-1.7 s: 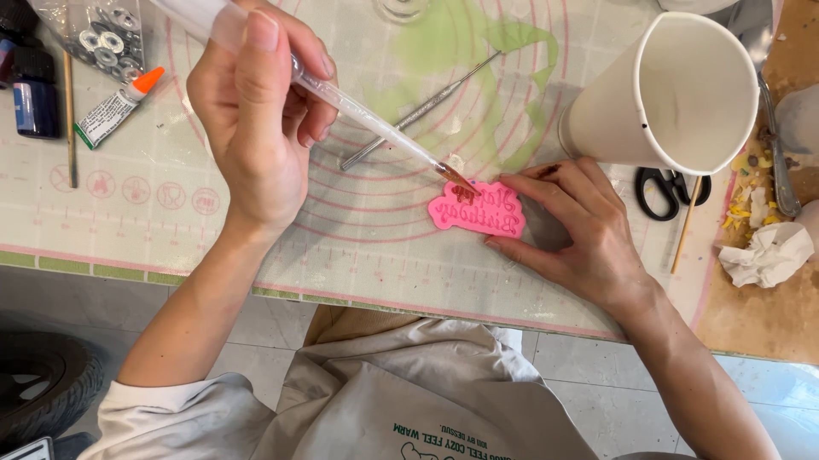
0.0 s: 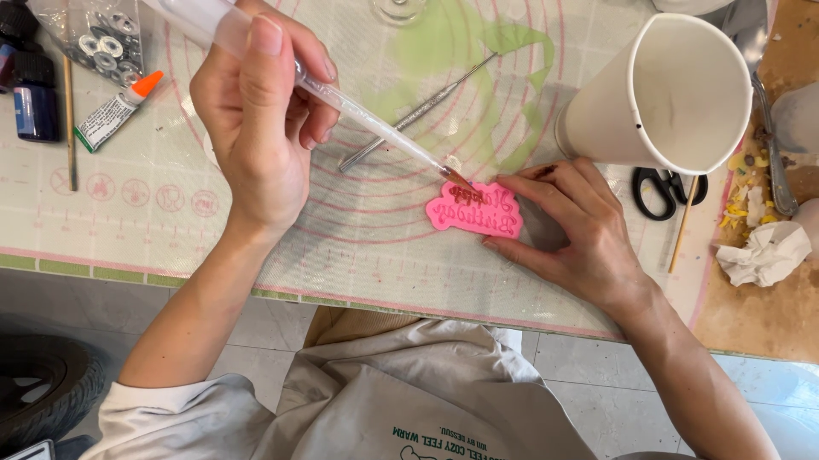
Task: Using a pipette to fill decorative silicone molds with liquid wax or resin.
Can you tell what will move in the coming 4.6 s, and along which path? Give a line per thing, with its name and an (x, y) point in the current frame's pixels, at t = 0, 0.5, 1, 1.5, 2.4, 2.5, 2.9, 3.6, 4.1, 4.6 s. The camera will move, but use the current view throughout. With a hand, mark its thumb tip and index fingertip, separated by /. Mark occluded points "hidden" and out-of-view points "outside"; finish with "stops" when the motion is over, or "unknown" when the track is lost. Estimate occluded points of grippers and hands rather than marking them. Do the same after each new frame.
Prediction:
clear plastic pipette: (317, 88) (317, 87) (320, 92) (320, 89) (325, 90) (327, 90) (339, 99) (339, 97) (359, 78) (372, 82)
left hand: (257, 28)/(309, 89) (265, 31)/(314, 94) (269, 36)/(317, 99) (267, 34)/(316, 93) (278, 41)/(323, 96) (280, 42)/(325, 97) (293, 49)/(337, 104) (292, 46)/(336, 102) (312, 16)/(350, 77) (330, 21)/(363, 78)

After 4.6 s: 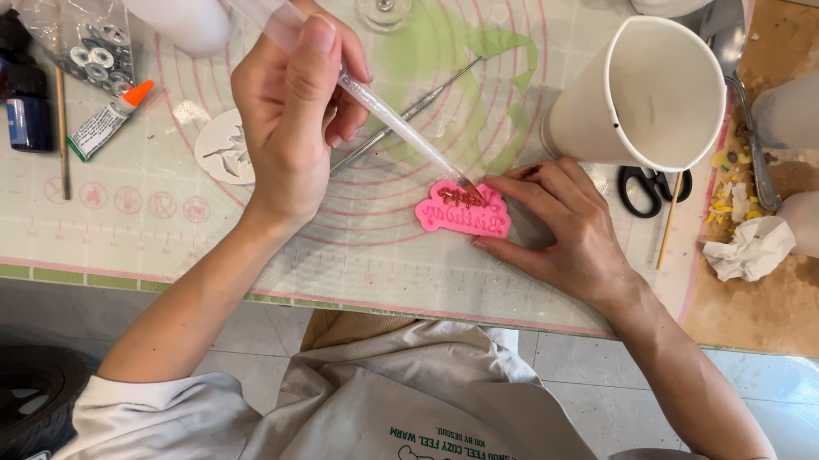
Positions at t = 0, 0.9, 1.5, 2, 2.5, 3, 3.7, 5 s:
clear plastic pipette: (356, 89) (345, 84) (352, 91) (353, 90) (353, 96) (353, 97) (362, 101) (232, 138)
left hand: (312, 31)/(348, 86) (297, 24)/(336, 81) (305, 35)/(345, 92) (304, 35)/(345, 88) (309, 42)/(346, 97) (311, 41)/(349, 95) (328, 53)/(360, 106) (146, 98)/(214, 137)

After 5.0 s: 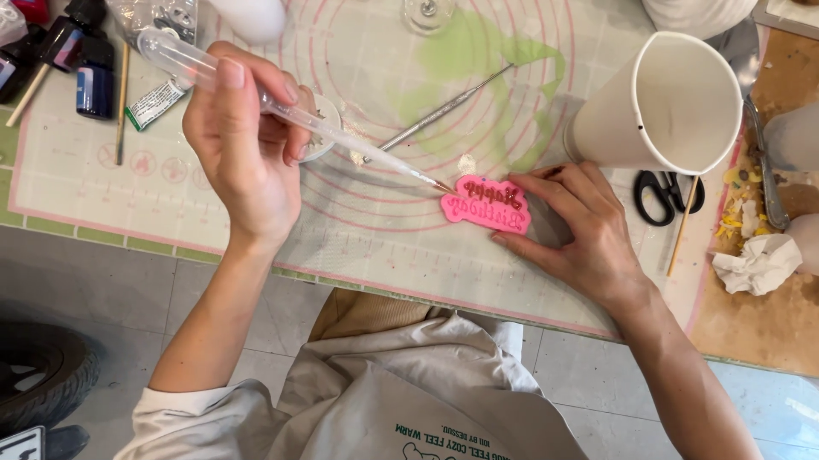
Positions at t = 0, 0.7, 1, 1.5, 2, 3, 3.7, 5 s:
left hand: (227, 68)/(274, 113) (229, 67)/(270, 113) (238, 66)/(279, 112) (235, 65)/(276, 112) (238, 67)/(276, 114) (232, 66)/(275, 115) (245, 64)/(285, 113) (252, 69)/(290, 119)

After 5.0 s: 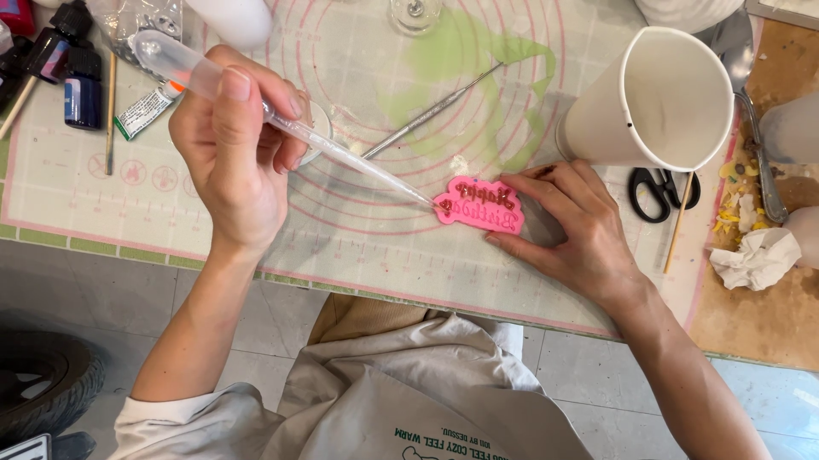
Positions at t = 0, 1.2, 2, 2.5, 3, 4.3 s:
clear plastic pipette: (284, 123) (289, 115) (300, 117) (305, 118) (294, 116) outside
left hand: (232, 76)/(275, 125) (238, 69)/(281, 117) (247, 70)/(289, 119) (251, 69)/(295, 121) (239, 68)/(282, 117) outside/(597, 5)

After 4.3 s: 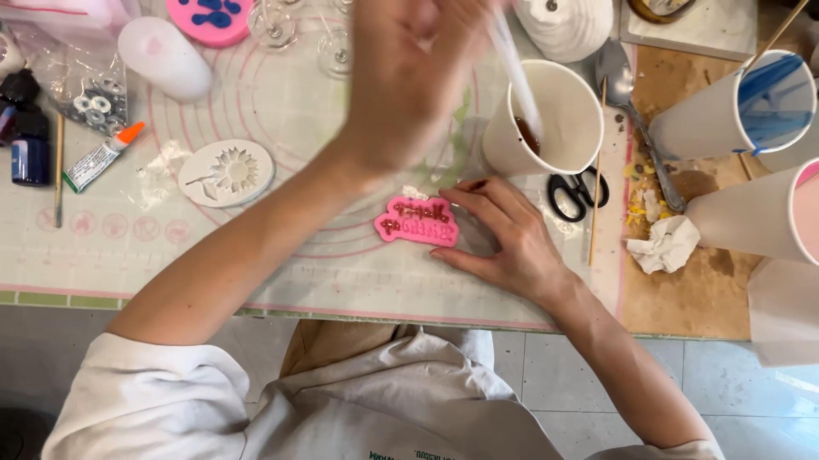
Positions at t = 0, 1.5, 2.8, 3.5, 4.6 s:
clear plastic pipette: (502, 38) (423, 64) (275, 119) (278, 121) (275, 126)
left hand: outside/(472, 46) outside/(356, 46) (227, 66)/(265, 111) (235, 69)/(269, 99) (226, 70)/(265, 116)

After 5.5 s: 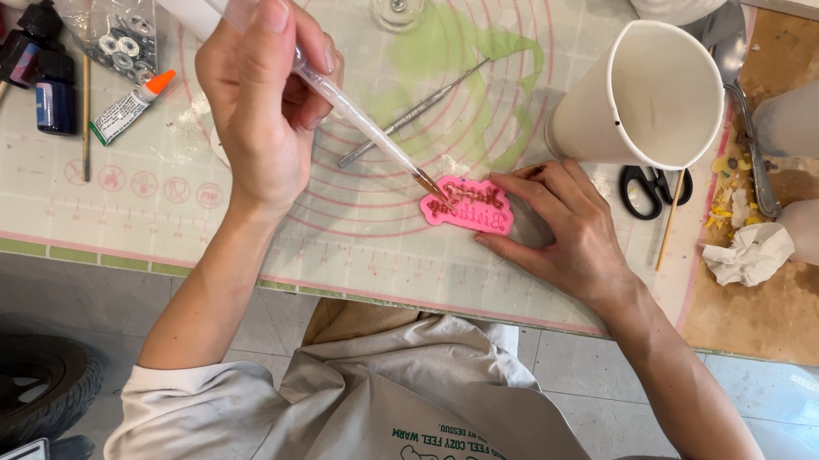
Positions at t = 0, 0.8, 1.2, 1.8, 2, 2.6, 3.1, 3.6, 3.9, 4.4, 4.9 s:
clear plastic pipette: (320, 84) (326, 85) (320, 81) (337, 89) (332, 85) (341, 87) (336, 83) (334, 81) (337, 87) (350, 91) (355, 92)
left hand: (265, 9)/(307, 78) (275, 13)/(317, 78) (268, 10)/(313, 79) (291, 16)/(330, 81) (283, 12)/(324, 76) (299, 18)/(334, 81) (286, 9)/(325, 73) (282, 9)/(323, 75) (291, 18)/(328, 81) (308, 22)/(337, 84) (313, 23)/(345, 88)

